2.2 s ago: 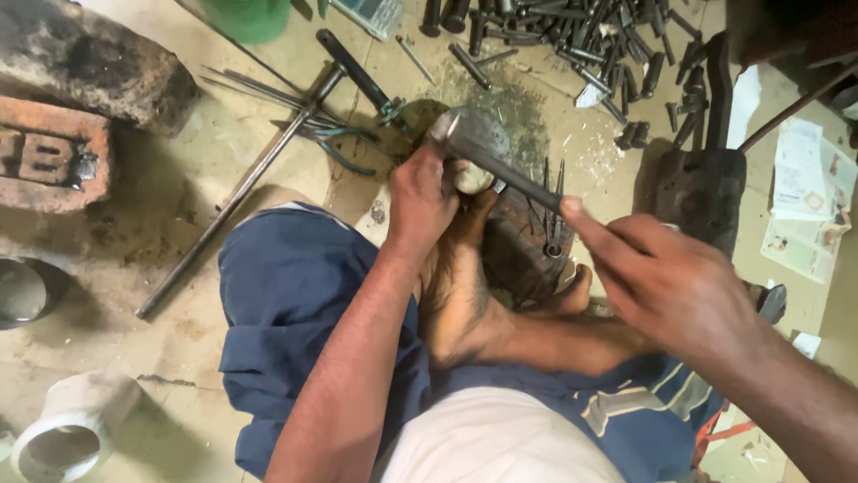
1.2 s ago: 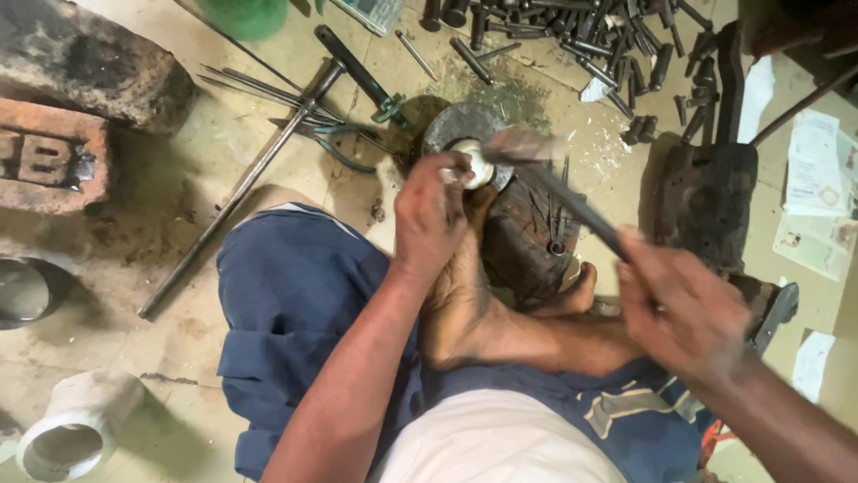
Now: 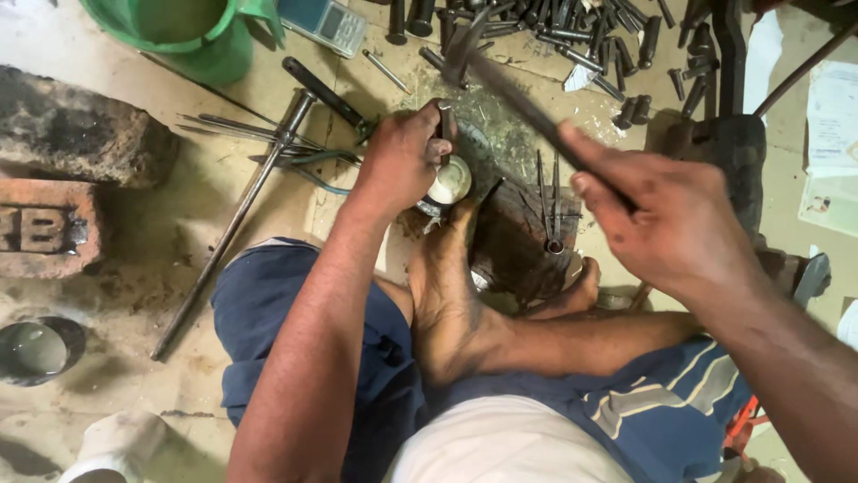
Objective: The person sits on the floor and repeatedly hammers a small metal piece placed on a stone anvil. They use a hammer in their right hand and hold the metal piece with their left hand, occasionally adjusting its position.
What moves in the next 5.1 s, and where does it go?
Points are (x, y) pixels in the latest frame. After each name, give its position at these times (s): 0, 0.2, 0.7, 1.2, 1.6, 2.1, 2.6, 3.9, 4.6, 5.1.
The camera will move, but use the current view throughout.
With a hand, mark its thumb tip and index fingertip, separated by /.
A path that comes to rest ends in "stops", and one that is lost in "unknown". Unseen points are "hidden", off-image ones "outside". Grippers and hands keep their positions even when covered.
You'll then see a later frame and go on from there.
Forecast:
hammer with dark handle: (536, 118) (533, 129) (552, 153) (576, 182) (558, 180) (529, 223) (497, 214) (531, 275) (504, 288) (497, 293)
short thick metal punch: (445, 121) (452, 118) (467, 128) (432, 151) (443, 156) (440, 164) (444, 167) hidden hidden hidden
left hand: (436, 147)/(444, 128) (439, 143)/(451, 126) (459, 145)/(463, 122) (447, 172)/(441, 158) (440, 172)/(436, 159) (422, 181)/(450, 158) (423, 191)/(446, 153) (439, 187)/(449, 137) (421, 186)/(404, 143) (443, 209)/(466, 160)
right hand: (581, 195)/(572, 139) (584, 204)/(577, 148) (595, 214)/(601, 165) (609, 262)/(621, 206) (604, 275)/(626, 219) (584, 297)/(602, 265) (561, 301)/(563, 258) (565, 326)/(568, 295) (554, 319)/(543, 290) (549, 313)/(535, 290)

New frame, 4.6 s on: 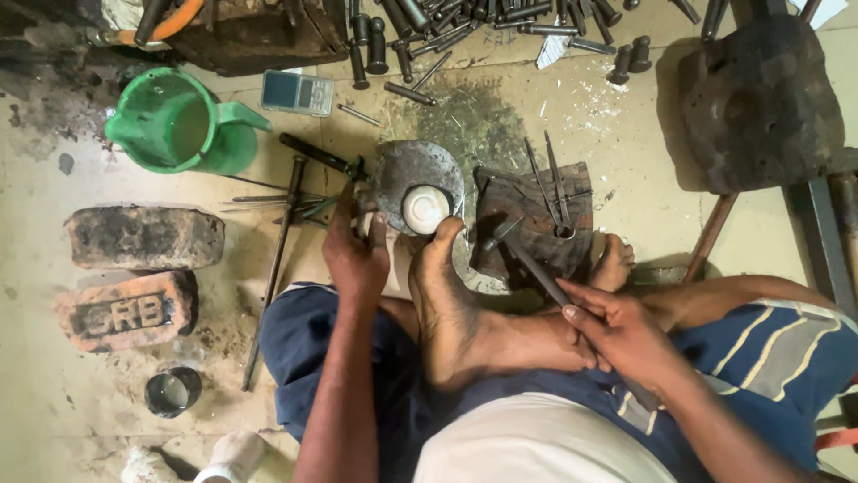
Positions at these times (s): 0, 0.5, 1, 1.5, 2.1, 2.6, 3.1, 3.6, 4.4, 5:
hammer with dark handle: (547, 282) (543, 288) (543, 285) (519, 275) stops
left hand: (389, 216)/(362, 183) (420, 230)/(426, 180) (371, 241)/(340, 206) (313, 280)/(286, 252) (337, 235)/(333, 231) (368, 220)/(343, 171) (386, 227)/(391, 185) (420, 226)/(412, 202) (402, 125)/(383, 94) (409, 138)/(393, 103)
right hand: (567, 314)/(557, 285) (563, 309)/(553, 285) (575, 320)/(566, 265) outside (535, 356)/(497, 304) (606, 280)/(604, 256) (590, 269)/(595, 255) (585, 282)/(590, 273) (580, 237)/(587, 225) (566, 223)/(574, 208)

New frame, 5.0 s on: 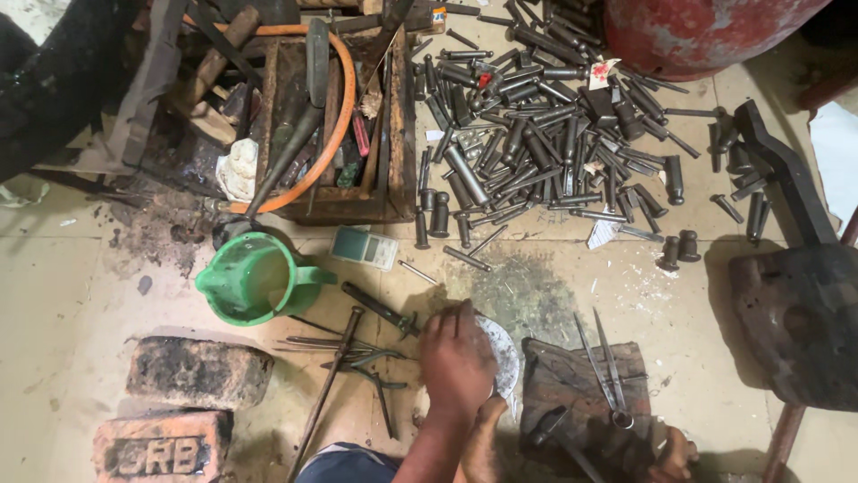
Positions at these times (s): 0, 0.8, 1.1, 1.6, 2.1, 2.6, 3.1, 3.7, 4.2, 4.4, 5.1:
right hand: (632, 426)/(640, 410) (624, 422)/(634, 401) (622, 421)/(632, 399) (615, 435)/(624, 410) (625, 354)/(627, 332) (501, 154)/(532, 122) (452, 159)/(457, 130) (460, 164)/(476, 142) (472, 119)/(492, 87) (470, 124)/(463, 105) (488, 149)/(505, 114)

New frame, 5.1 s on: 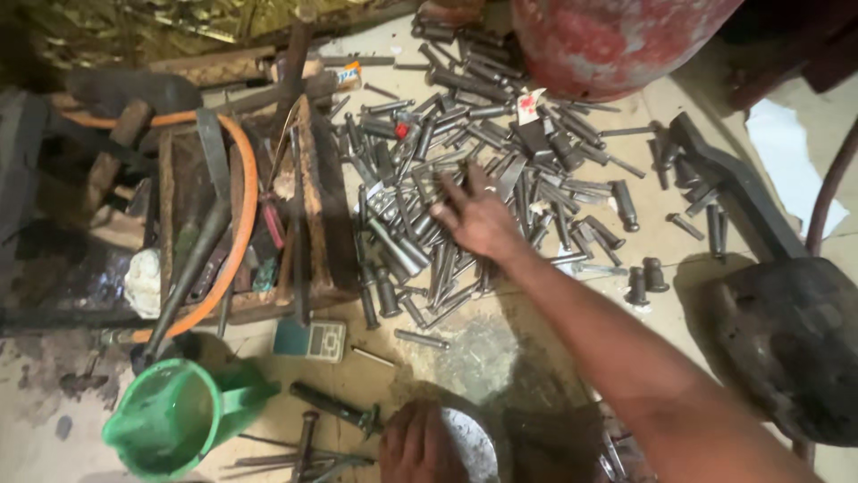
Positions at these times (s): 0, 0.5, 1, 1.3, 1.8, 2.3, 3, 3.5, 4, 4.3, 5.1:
left hand: (439, 426)/(431, 399) (440, 424)/(432, 400) (440, 425)/(430, 396) (438, 427)/(427, 396) (438, 424)/(429, 396) (435, 425)/(429, 398) (438, 427)/(430, 395) (435, 429)/(426, 396) (435, 429)/(426, 394) (436, 432)/(425, 395) (425, 428)/(414, 390)
right hand: (432, 208)/(443, 167) (406, 211)/(375, 181) (433, 300)/(418, 289) (480, 442)/(467, 425) (473, 235)/(488, 216) (528, 220)/(516, 199) (479, 288)/(457, 253) (575, 215)/(561, 196) (405, 293)/(401, 269) (435, 308)/(419, 271) (513, 226)/(519, 238)

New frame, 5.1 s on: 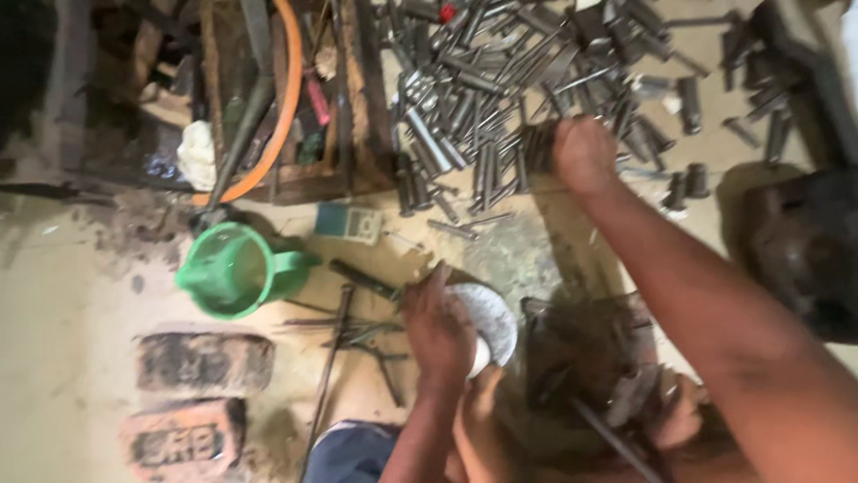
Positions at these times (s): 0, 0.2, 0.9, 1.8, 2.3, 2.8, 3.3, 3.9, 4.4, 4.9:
hammer with dark handle: (610, 432) (610, 432) (610, 432) (626, 432) (621, 421) (622, 372) (603, 383) (599, 376) (595, 367) (568, 393)
slim steel punch: hidden hidden (573, 448) (487, 459) (446, 319) (464, 316) (474, 321) (480, 322) stops
left hand: (454, 297)/(447, 265) (447, 288)/(441, 255) outside/(562, 417) (494, 470)/(492, 445) (452, 325)/(442, 314) (468, 321)/(463, 313) (472, 323)/(471, 316) (477, 324)/(474, 316) stops
right hand: (557, 121)/(561, 136) (558, 130)/(564, 133) (604, 480)/(589, 456) (631, 456)/(621, 410) outside/(647, 436) (663, 466)/(660, 401) (636, 463)/(629, 399) (638, 464)/(634, 403) (624, 461)/(624, 410) (632, 469)/(642, 425)

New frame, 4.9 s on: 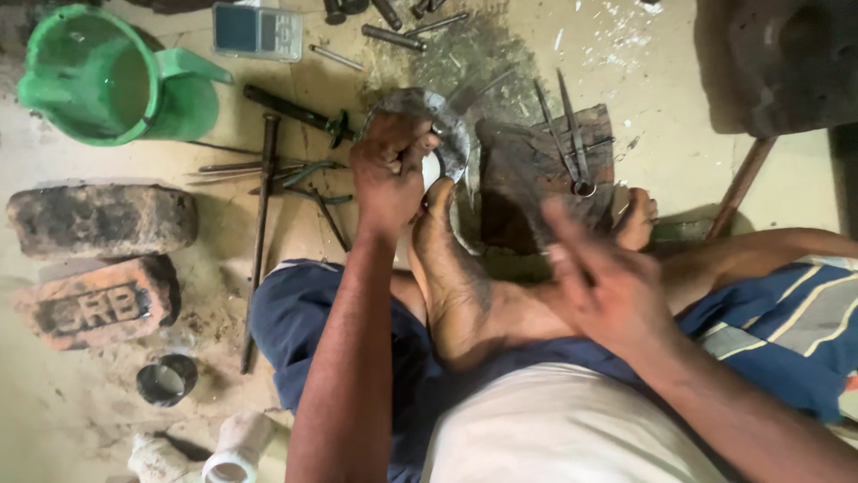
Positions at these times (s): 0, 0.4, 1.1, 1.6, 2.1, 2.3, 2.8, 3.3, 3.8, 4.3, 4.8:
hammer with dark handle: (526, 181) (515, 186) (526, 189) (597, 179) (561, 205) (528, 214) (563, 187) (550, 194) (562, 188) (558, 164) (535, 159)
slim steel punch: (433, 133) (437, 134) (444, 138) (448, 145) (449, 151) (451, 155) (436, 125) (398, 139) (409, 118) (420, 118) (424, 123)
left hand: (433, 137)/(427, 126) (434, 136)/(433, 125) (436, 140)/(439, 125) (436, 141)/(440, 132) (438, 150)/(443, 139) (433, 146)/(444, 143) (428, 126)/(425, 119) (387, 129)/(385, 126) (410, 126)/(411, 121) (415, 131)/(420, 122) (416, 135)/(419, 120)
right hand: (586, 242)/(601, 190) (561, 256)/(567, 206) (558, 261)/(564, 212) (581, 261)/(601, 215) (568, 269)/(582, 223) (549, 281)/(559, 240) (566, 257)/(579, 212) (556, 264)/(568, 217) (572, 259)/(580, 206) (583, 244)/(591, 185) (564, 230)/(565, 173)

